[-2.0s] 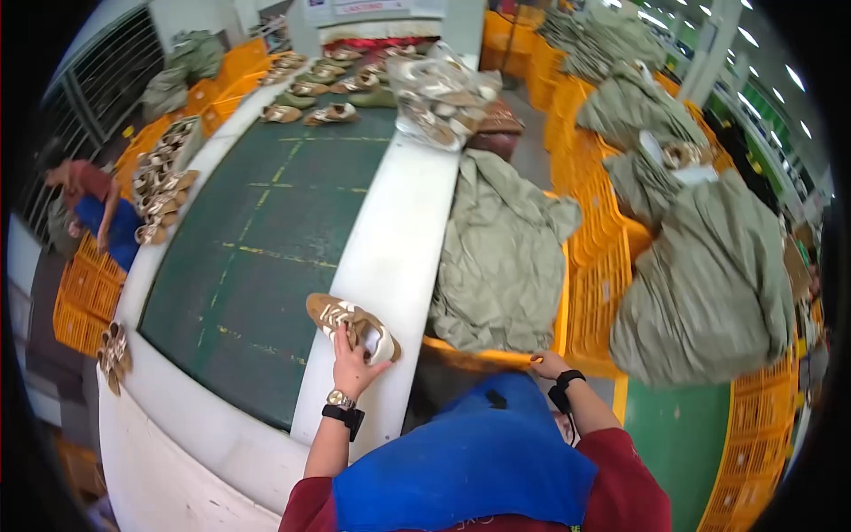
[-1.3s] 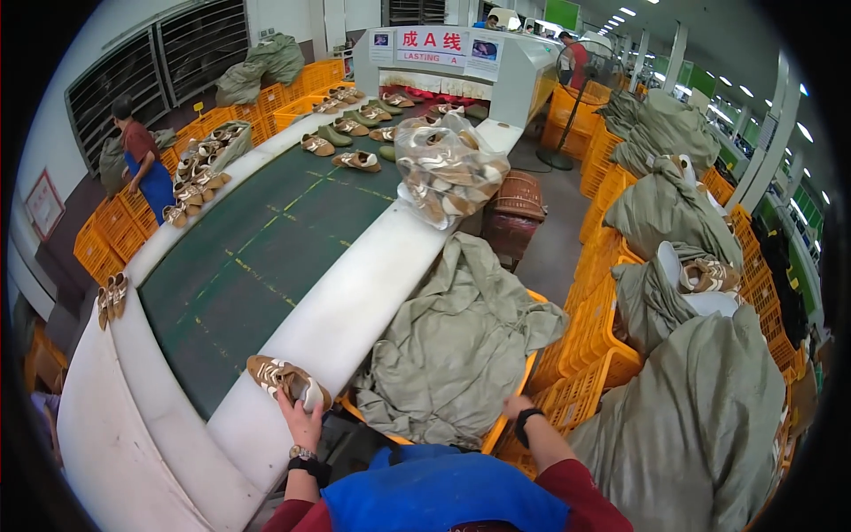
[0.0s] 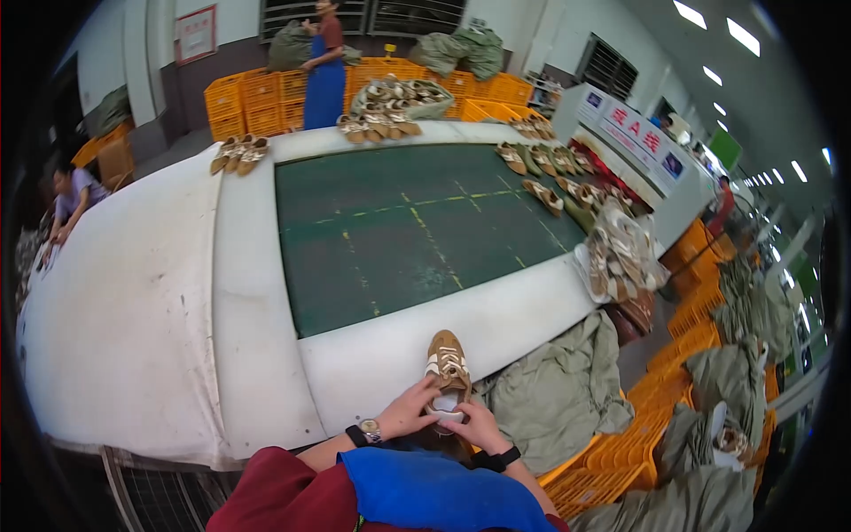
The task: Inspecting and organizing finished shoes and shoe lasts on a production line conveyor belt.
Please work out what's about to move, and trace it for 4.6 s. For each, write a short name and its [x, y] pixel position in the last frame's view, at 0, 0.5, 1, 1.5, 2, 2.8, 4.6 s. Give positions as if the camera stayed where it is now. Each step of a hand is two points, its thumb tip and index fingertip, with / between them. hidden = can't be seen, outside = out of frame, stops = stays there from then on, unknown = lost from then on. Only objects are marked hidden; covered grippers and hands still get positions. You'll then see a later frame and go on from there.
brown and white sneaker: [448, 375] [354, 396] [407, 182] [349, 136] [347, 144] [319, 157] hidden
left hand: [436, 418]/[438, 397] [315, 365]/[318, 363] [233, 400]/[210, 391] [223, 420]/[206, 424] [229, 422]/[211, 423] [232, 422]/[212, 422] [221, 412]/[209, 409]
right hand: [446, 425]/[455, 415] [408, 445]/[403, 426] [408, 216]/[421, 207] [341, 153]/[363, 149] [343, 161]/[357, 156] [339, 180]/[337, 167] [473, 391]/[488, 363]

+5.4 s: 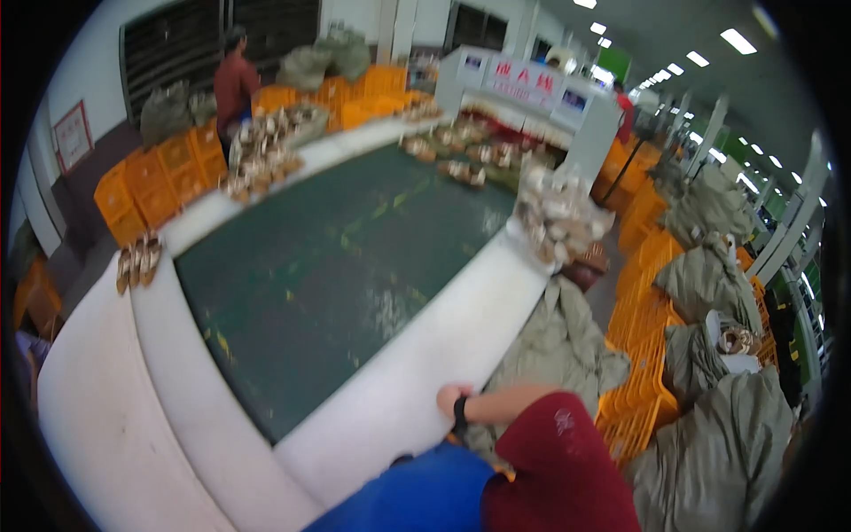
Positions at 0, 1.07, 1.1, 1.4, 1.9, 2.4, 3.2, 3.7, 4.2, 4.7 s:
left hand: [243, 515]/[232, 521] outside outside outside [252, 529]/outside [252, 530]/outside outside [219, 526]/[205, 528] outside [251, 470]/[234, 468]
right hand: [455, 405]/[455, 401] [451, 404]/[453, 401] [451, 401]/[452, 398] [459, 397]/[458, 394] [459, 384]/[460, 379] [366, 374]/[365, 369] [467, 380]/[465, 377] [515, 498]/[517, 476] [493, 484]/[499, 465] [519, 518]/[525, 512]

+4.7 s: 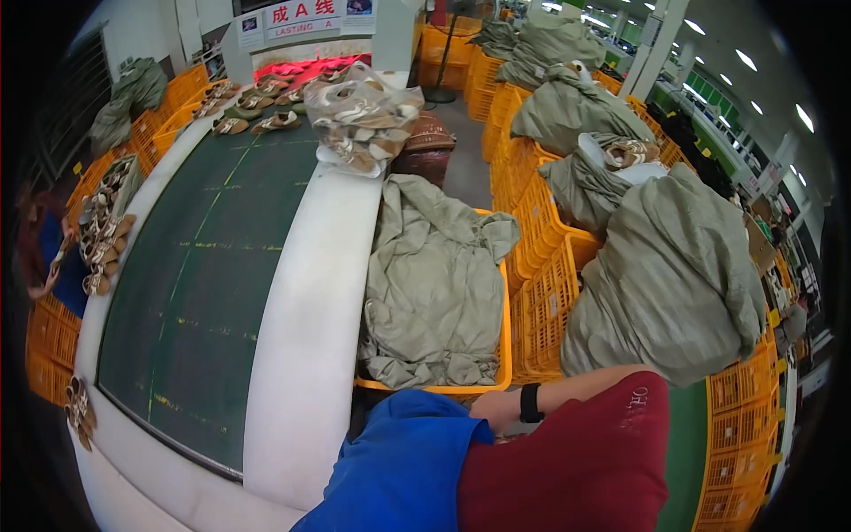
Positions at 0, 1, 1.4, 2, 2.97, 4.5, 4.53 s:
left hand: [267, 514]/[255, 521] [288, 531]/outside outside outside outside [240, 441]/[212, 414] [238, 441]/[213, 415]
right hand: [477, 432]/[481, 421] [484, 413]/[482, 408] [486, 402]/[477, 400] [405, 327]/[405, 317] [347, 285]/[362, 263] [101, 377]/[88, 383] [102, 385]/[89, 390]

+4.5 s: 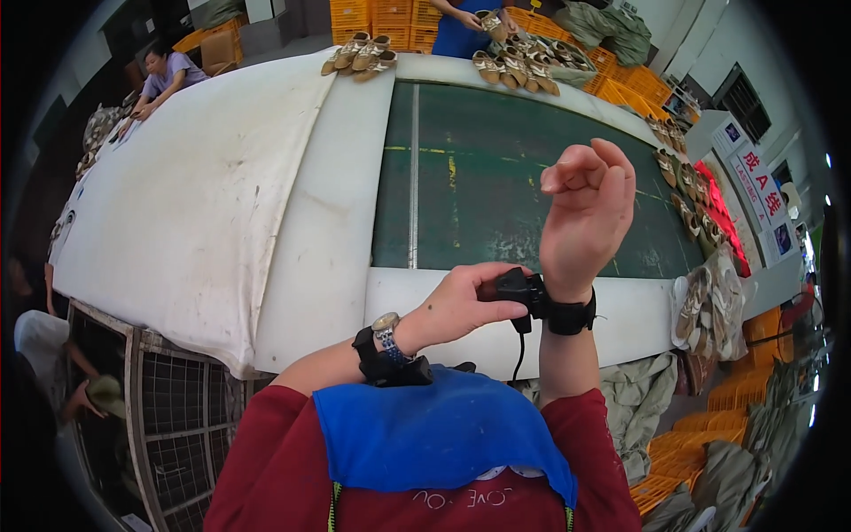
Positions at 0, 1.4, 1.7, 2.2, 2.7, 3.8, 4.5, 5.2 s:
brown and white sneaker: hidden hidden hidden hidden hidden hidden [284, 162] [316, 172]
brown and white sneaker: hidden hidden hidden hidden hidden hidden [317, 184] [336, 183]
brown and white sneaker: hidden hidden hidden hidden hidden hidden [347, 162] [370, 164]
left hand: [521, 312]/[531, 275] [385, 365]/[386, 321] [409, 365]/[406, 318] unknown
right hand: [618, 173]/[596, 142] [513, 400]/[513, 354] [539, 376]/[533, 352] [543, 377]/[535, 354] [536, 377]/[533, 353] [521, 317]/[513, 288] [406, 177]/[426, 173] [393, 184]/[387, 140]

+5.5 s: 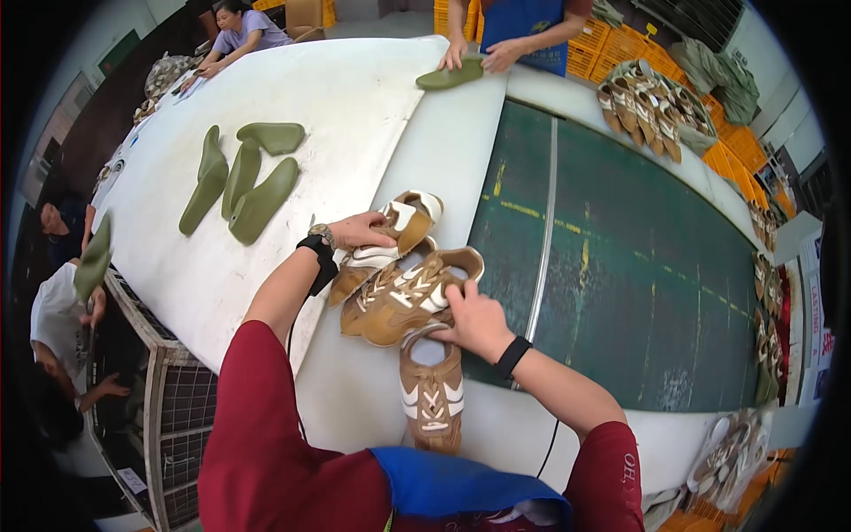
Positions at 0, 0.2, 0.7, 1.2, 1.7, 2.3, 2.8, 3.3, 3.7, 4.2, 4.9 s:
brown and white sneaker: [392, 239] [394, 289] [413, 326] [423, 331] [421, 340] [427, 336] [425, 332] [460, 323] [478, 332] [446, 317] [499, 335]
brown and white sneaker: [376, 287] [390, 351] [430, 414] [430, 414] [430, 414] [430, 414] [430, 414] [430, 414] [435, 379] [422, 358] [469, 361]
brown and white sneaker: [419, 295] [447, 338] [531, 321] [546, 303] [542, 283] [507, 421] [438, 516] [438, 516] [438, 516] [438, 516] [452, 495]
brown and white sneaker: [443, 293] [459, 316] [498, 376] [498, 376] [498, 376] [498, 376] [498, 376] [440, 429] [417, 524] [417, 524] [460, 476]
brown and white sneaker: [432, 388] [432, 388] [487, 446] [451, 488] stops
left hand: [393, 244]/[387, 227] [404, 296]/[395, 267] [430, 335]/[415, 295] [437, 349]/[429, 302] [434, 361]/[420, 322] [441, 344]/[428, 296] [439, 344]/[422, 296] [447, 345]/[446, 309] [460, 382]/[467, 349] [442, 473]/[450, 432] [418, 424]/[447, 420]
right hand: [438, 334]/[453, 297] [464, 370]/[480, 337] [541, 402]/[554, 374] [566, 334]/[561, 319] [522, 290]/[534, 256] [530, 379]/[512, 377] [555, 367]/[564, 339] [493, 390]/[514, 351] [512, 352]/[508, 347] [477, 343]/[455, 332] [530, 361]/[531, 348]

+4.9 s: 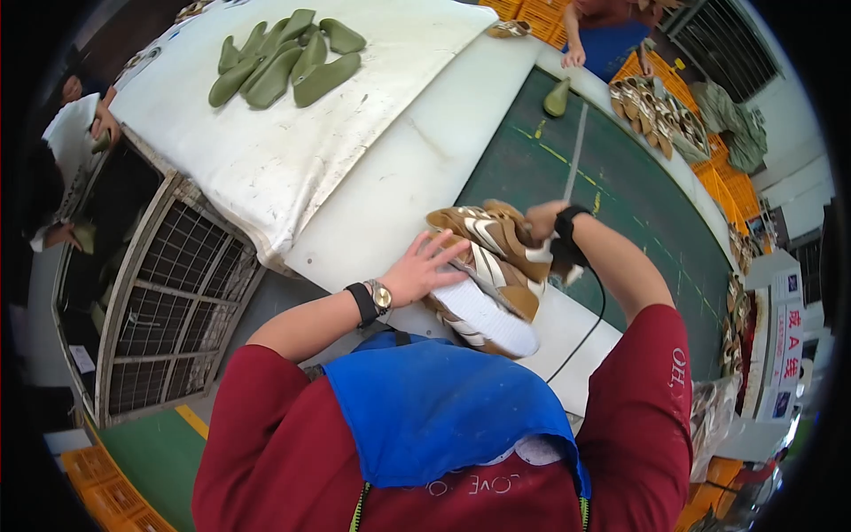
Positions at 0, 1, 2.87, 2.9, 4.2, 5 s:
brown and white sneaker: [512, 219] [542, 404] [594, 368] [600, 364] [602, 388] [602, 388]
brown and white sneaker: [485, 234] [592, 348] [573, 363] stops
brown and white sneaker: [481, 317] [546, 302] [477, 284] [475, 285] [469, 283] [485, 291]
brown and white sneaker: [500, 278] [587, 321] [544, 326] [544, 326] [539, 321] [548, 344]
green shoe last: [326, 80] [326, 80] [326, 80] [326, 80] [333, 84] [466, 238]
left hand: [433, 279]/[463, 275] [549, 290]/[541, 278] [459, 296]/[454, 283] [458, 301]/[453, 286] [326, 100]/[318, 87] [428, 276]/[438, 226]
right hand: [536, 246]/[537, 239] [577, 372]/[571, 379] [597, 373]/[608, 355] [588, 370]/[600, 350] [511, 341]/[523, 318] [447, 342]/[459, 338]

